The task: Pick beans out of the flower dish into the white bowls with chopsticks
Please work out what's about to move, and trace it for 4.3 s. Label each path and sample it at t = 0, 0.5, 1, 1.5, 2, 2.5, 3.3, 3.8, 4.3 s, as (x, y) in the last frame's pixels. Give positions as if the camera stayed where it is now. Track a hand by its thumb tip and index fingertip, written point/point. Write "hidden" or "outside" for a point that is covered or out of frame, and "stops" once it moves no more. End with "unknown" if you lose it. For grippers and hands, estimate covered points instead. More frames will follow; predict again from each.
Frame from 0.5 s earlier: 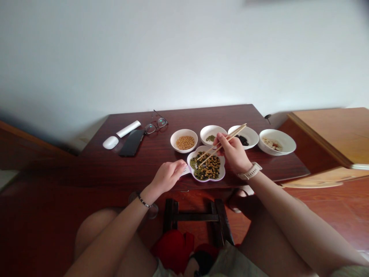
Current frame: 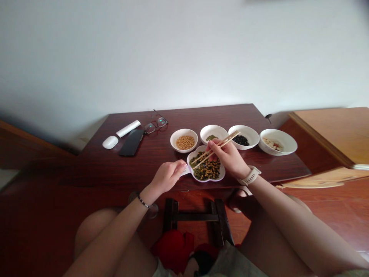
pair of wooden chopsticks: (216, 149) (214, 150) (210, 149) (213, 147) (225, 140) (255, 124) (238, 131) (222, 140) (215, 146)
right hand: (209, 142)/(208, 152) (200, 150)/(201, 159) (196, 151)/(196, 160) (199, 149)/(200, 159) (210, 141)/(207, 151) (238, 120)/(231, 131) (222, 129)/(216, 140) (208, 141)/(206, 151) (202, 148)/(202, 157)

